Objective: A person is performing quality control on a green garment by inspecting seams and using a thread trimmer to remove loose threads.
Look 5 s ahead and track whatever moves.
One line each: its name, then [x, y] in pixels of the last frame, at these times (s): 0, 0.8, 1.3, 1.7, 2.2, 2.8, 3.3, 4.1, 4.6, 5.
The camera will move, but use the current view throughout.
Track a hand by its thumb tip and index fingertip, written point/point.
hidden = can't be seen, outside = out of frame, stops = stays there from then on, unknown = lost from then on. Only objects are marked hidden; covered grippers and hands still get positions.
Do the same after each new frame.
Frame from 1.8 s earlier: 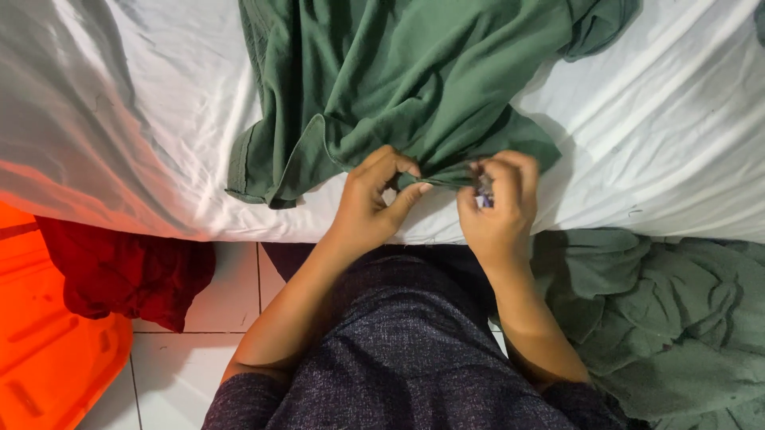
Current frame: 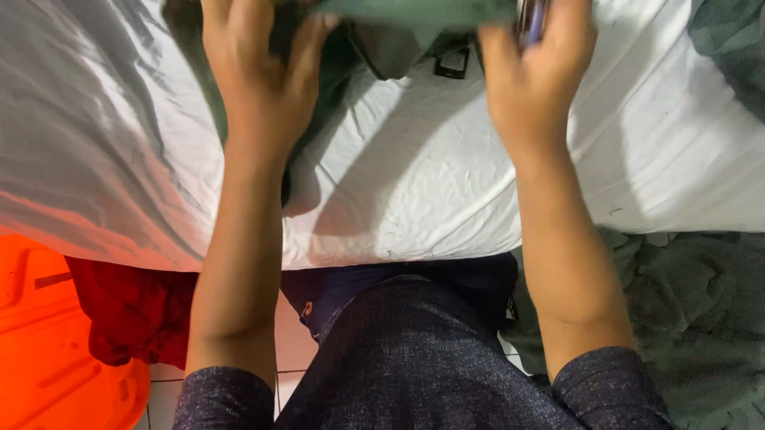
green garment: [359, 36] [354, 120] [346, 124] [351, 125] [351, 124] [354, 130] [351, 125] [355, 119] [344, 129] [342, 130]
thread snips with purple handle: [532, 18] [431, 198] [453, 226] [452, 220] [454, 212] [479, 200] [480, 197] [488, 187] [459, 207] [468, 193]
right hand: [488, 3]/[505, 12] [418, 197]/[425, 191] [427, 221]/[430, 238] [429, 219]/[435, 217] [436, 205]/[436, 207] [462, 201]/[461, 211] [459, 198]/[464, 200] [474, 196]/[465, 176] [433, 217]/[431, 201] [440, 197]/[440, 202]

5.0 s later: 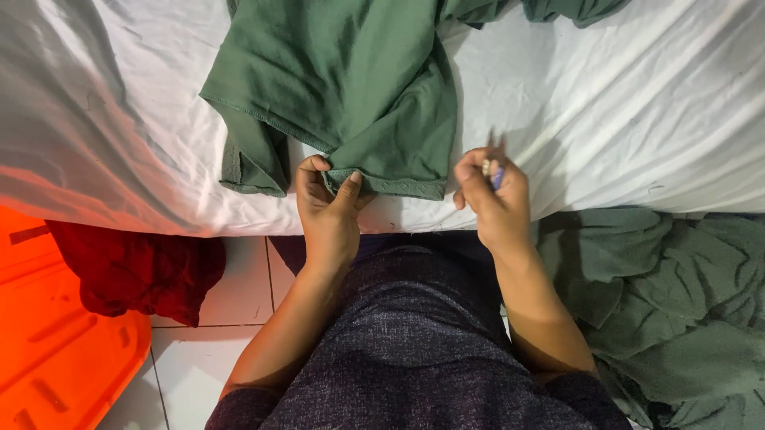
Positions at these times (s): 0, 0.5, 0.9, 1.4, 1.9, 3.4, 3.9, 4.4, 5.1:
thread snips with purple handle: [493, 165] [488, 216] [446, 188] [492, 152] [500, 154] [448, 215] [454, 186] [443, 207] [434, 209]
left hand: [356, 173]/[329, 169] [353, 189]/[330, 165] [357, 191]/[342, 161] [349, 179]/[362, 167] [356, 176]/[368, 172] [397, 205]/[365, 164] [411, 209]/[392, 181] [410, 203]/[405, 185] [408, 201]/[412, 185]
right hand: [459, 169]/[457, 174] [455, 221]/[458, 225] [429, 184]/[434, 167] [472, 157]/[463, 158] [458, 166]/[472, 153] [406, 207]/[421, 191] [430, 193]/[428, 193] [439, 189]/[432, 193] [439, 193]/[429, 195]

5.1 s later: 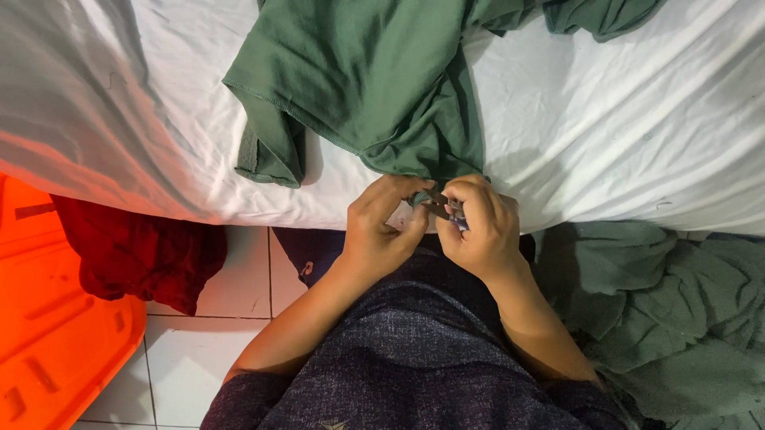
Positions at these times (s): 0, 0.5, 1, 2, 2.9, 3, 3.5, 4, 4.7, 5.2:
green garment: [368, 74] [368, 76] [367, 76] [366, 78] [356, 77] stops
thread snips with purple handle: [448, 208] [467, 194] [448, 205] [435, 222] [433, 210] [433, 209] [434, 208] [437, 204] [438, 199] [436, 193]
left hand: [425, 197]/[430, 182] [423, 191]/[428, 179] [417, 194]/[415, 186] [416, 188]/[420, 189] [413, 188]/[412, 181] [414, 189]/[413, 182] [402, 184]/[406, 182] [413, 186]/[420, 188] [415, 187]/[422, 186] [414, 189]/[422, 182]
right hand: [455, 192]/[445, 193] [449, 190]/[446, 191] [435, 186]/[433, 186] [451, 239]/[426, 245] [442, 220]/[424, 233] [443, 220]/[424, 235] [446, 211]/[425, 229] [447, 211]/[427, 226] [448, 203]/[435, 224] [444, 203]/[429, 214]

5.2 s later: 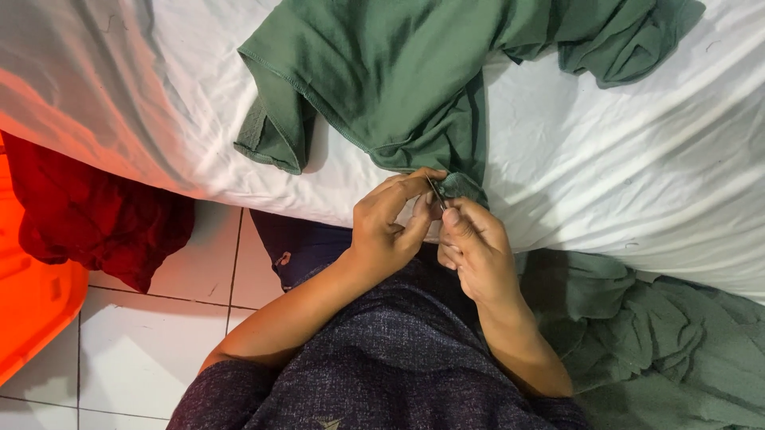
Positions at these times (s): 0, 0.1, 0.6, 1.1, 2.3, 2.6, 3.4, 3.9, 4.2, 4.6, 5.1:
thread snips with purple handle: [442, 201] [442, 201] [473, 218] [484, 202] [480, 201] [457, 226] [442, 213] [438, 205] stops
left hand: [427, 192]/[437, 187] [428, 193]/[437, 187] [423, 191]/[431, 189] [439, 198]/[440, 186] [432, 194]/[437, 194] [429, 191]/[435, 195] [422, 190]/[425, 196] [418, 188]/[422, 194] [417, 191]/[422, 193] [418, 195]/[424, 199] [415, 198]/[421, 201]
right hand: [449, 212]/[432, 220] [449, 210]/[434, 225] [488, 213]/[451, 213] [455, 202]/[459, 199] [453, 198]/[454, 198] [470, 236]/[437, 234] [454, 229]/[434, 253] [448, 212]/[433, 236] [450, 213]/[434, 235] [448, 212]/[435, 239] [445, 212]/[440, 243]

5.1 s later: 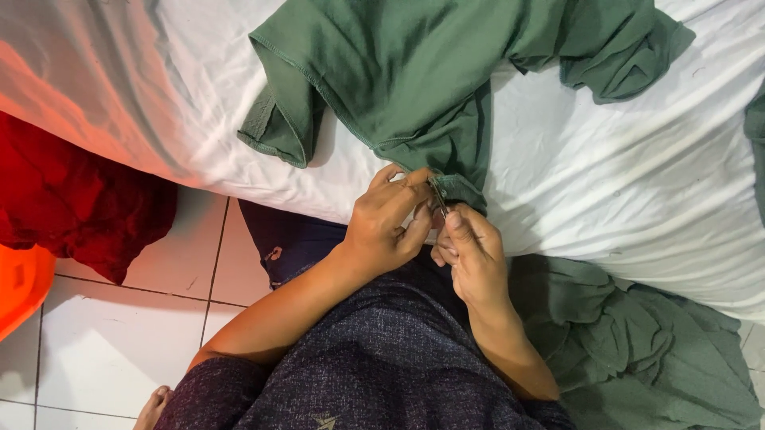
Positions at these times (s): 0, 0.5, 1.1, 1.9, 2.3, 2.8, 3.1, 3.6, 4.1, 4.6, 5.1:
thread snips with purple handle: [443, 208] [464, 219] [483, 210] [489, 203] [464, 233] [449, 233] [448, 228] [447, 213] stops
left hand: [426, 198]/[432, 202] [429, 201]/[437, 201] [439, 203]/[443, 195] [442, 197]/[445, 196] [436, 192]/[441, 194] [440, 191]/[443, 189] [438, 191]/[443, 191] [438, 198]/[443, 203] [443, 195]/[443, 184] [439, 190]/[446, 202] [433, 192]/[440, 206]
right hand: [453, 213]/[445, 244] [480, 215]/[446, 223] [450, 208]/[454, 204] [453, 206]/[452, 201] [470, 246]/[444, 236] [461, 239]/[432, 238] [460, 236]/[433, 236] [458, 222]/[433, 223] stops

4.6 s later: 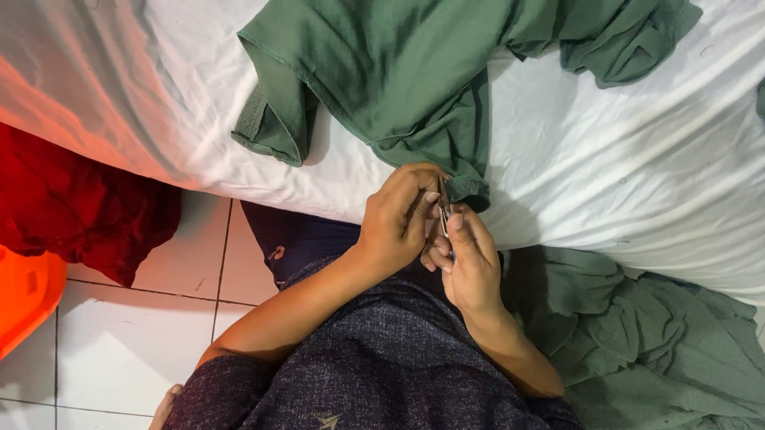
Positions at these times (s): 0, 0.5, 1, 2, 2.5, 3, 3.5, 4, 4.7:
thread snips with purple handle: [445, 213] [442, 208] [447, 218] [485, 203] [448, 221] [447, 208] [444, 205] [472, 220] [479, 204]
right hand: [456, 215]/[430, 215] [453, 215]/[428, 219] [462, 219]/[431, 220] [462, 211]/[452, 206] [458, 236]/[436, 250] [455, 218]/[428, 222] [452, 215]/[426, 223] [484, 220]/[447, 219] [449, 205]/[450, 200]

